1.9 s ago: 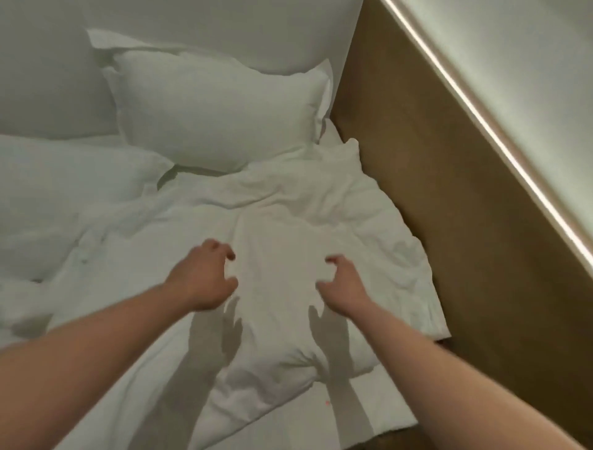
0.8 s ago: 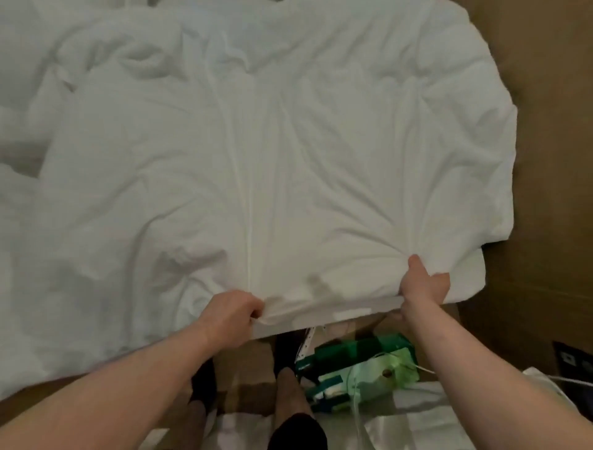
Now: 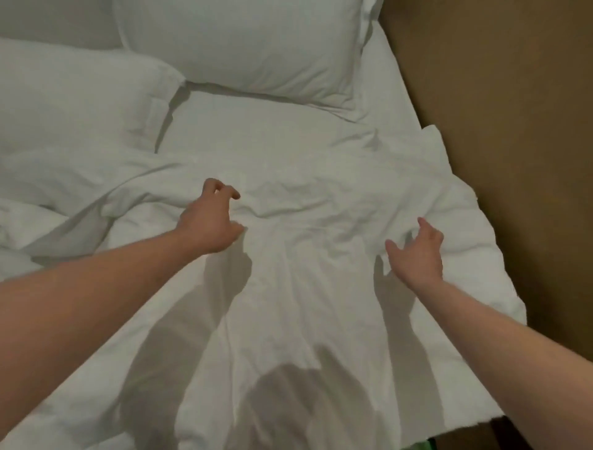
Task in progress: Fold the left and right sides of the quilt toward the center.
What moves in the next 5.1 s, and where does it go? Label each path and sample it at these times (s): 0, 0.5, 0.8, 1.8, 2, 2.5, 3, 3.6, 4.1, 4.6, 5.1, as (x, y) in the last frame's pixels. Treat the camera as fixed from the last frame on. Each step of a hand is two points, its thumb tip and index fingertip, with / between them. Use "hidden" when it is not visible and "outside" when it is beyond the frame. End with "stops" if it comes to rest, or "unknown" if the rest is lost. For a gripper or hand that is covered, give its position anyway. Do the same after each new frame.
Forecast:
white quilt: (185, 306) (224, 272) (225, 253) (122, 297) (122, 297) (95, 290) (211, 277) (211, 277) (211, 277) (23, 301) outside
left hand: (244, 227)/(237, 199) (205, 227)/(199, 224) (192, 144)/(193, 132) outside outside outside outside outside outside outside outside
right hand: (388, 241)/(421, 222) (387, 218)/(389, 217) (442, 148)/(440, 143) (68, 249)/(80, 201) (42, 255)/(38, 200) outside outside/(4, 206) outside outside outside outside

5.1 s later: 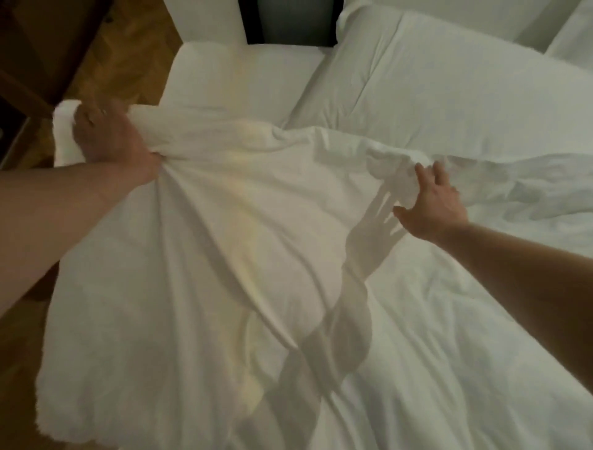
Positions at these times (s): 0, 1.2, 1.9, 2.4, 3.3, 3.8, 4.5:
white quilt: (380, 288) (396, 315) (396, 315) (354, 317) (361, 316) (331, 314) (342, 326)
left hand: (159, 158)/(112, 102) outside (124, 356)/(88, 330) (78, 347)/(51, 321) (197, 322)/(192, 281) (70, 359)/(29, 386) (80, 384)/(35, 367)
right hand: (395, 209)/(421, 162) outside/(406, 437) (231, 440)/(251, 375) (198, 436)/(222, 375) (260, 378)/(276, 322) (243, 408)/(259, 344) (211, 425)/(239, 372)

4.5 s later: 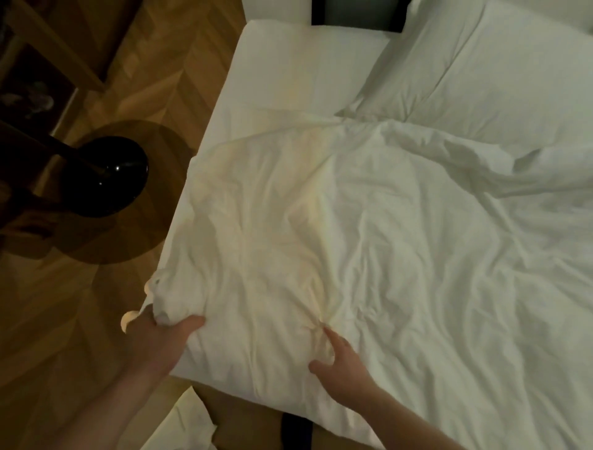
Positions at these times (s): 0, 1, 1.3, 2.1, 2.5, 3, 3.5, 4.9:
white quilt: (435, 283) outside outside outside outside outside outside (568, 322)
left hand: (214, 314)/(168, 300) outside/(586, 435) (435, 279)/(392, 249) (414, 253)/(413, 260) outside (531, 237)/(497, 223) (565, 199)/(552, 217) (542, 418)/(516, 371)
right hand: (311, 360)/(325, 322) outside outside/(590, 355) (535, 387)/(518, 385) outside (579, 366)/(571, 345) (518, 354)/(517, 357) (547, 436)/(548, 394)

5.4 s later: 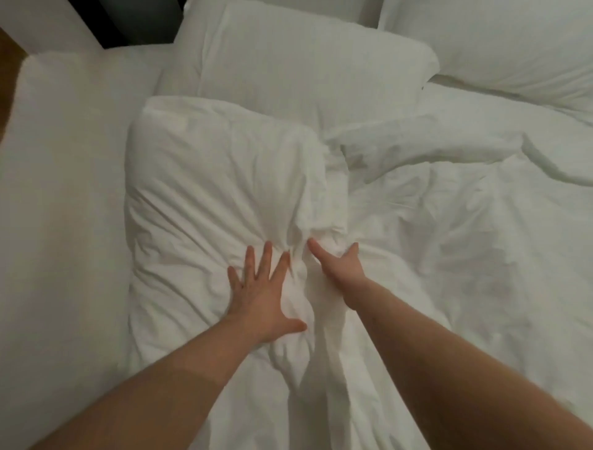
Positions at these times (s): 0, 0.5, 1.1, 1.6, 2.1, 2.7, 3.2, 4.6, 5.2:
white quilt: (380, 288) (390, 293) (406, 287) (442, 285) (442, 285) (442, 285) (442, 285) (442, 285) (544, 270)
left hand: (309, 320)/(283, 248) (327, 325)/(309, 266) outside/(329, 431) outside/(314, 448) unknown
right hand: (306, 238)/(342, 246) (337, 279)/(362, 258) (360, 426)/(352, 415) outside/(437, 446) unknown

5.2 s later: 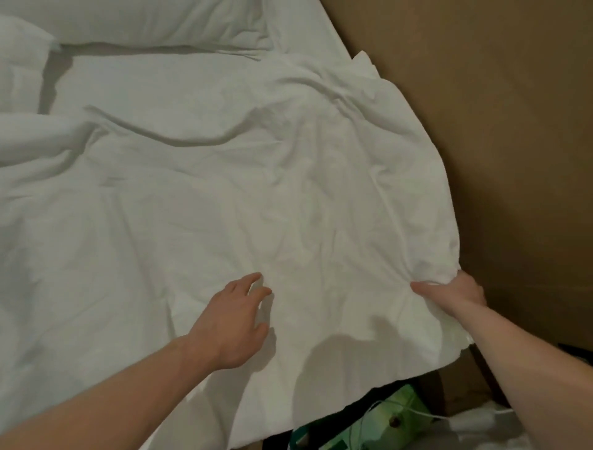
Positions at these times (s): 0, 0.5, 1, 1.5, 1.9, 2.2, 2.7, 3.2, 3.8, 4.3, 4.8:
white quilt: (148, 260) (113, 272) (158, 269) (167, 258) (170, 262) (102, 272) outside outside outside outside outside
left hand: (266, 320)/(271, 286) (288, 316)/(297, 283) (277, 323)/(286, 297) (294, 300)/(301, 278) (298, 320)/(303, 292) (281, 330)/(281, 295) (92, 357)/(103, 311) (1, 419)/(8, 374) (61, 404)/(80, 350) (55, 382)/(38, 348) (61, 422)/(84, 425)
right hand: (409, 284)/(450, 276) (436, 304)/(468, 278) (416, 292)/(454, 283) (414, 290)/(452, 280) (479, 264)/(495, 258) outside (187, 266)/(212, 174) (126, 355)/(118, 333) (201, 172)/(244, 164) (39, 227)/(53, 184) (68, 330)/(92, 293)

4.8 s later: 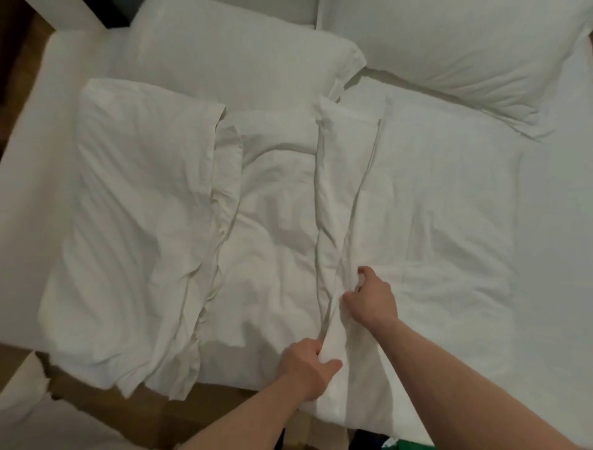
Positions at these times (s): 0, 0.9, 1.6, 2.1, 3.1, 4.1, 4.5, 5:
white quilt: (278, 255) (283, 251) (281, 237) (269, 240) (257, 253) (249, 250) (258, 246) (254, 245)
left hand: (343, 358)/(328, 362) (337, 236)/(323, 229) (331, 216)/(318, 228) (324, 184)/(322, 183) (283, 401)/(276, 412) (192, 266)/(188, 245) (228, 206)/(215, 173) (226, 221)/(225, 193)
right hand: (346, 294)/(356, 274) (346, 327)/(362, 309) (323, 356)/(319, 332) (295, 388)/(290, 339) (320, 413)/(323, 364) (282, 324)/(287, 288) (300, 213)/(328, 201) (288, 240)/(291, 237)

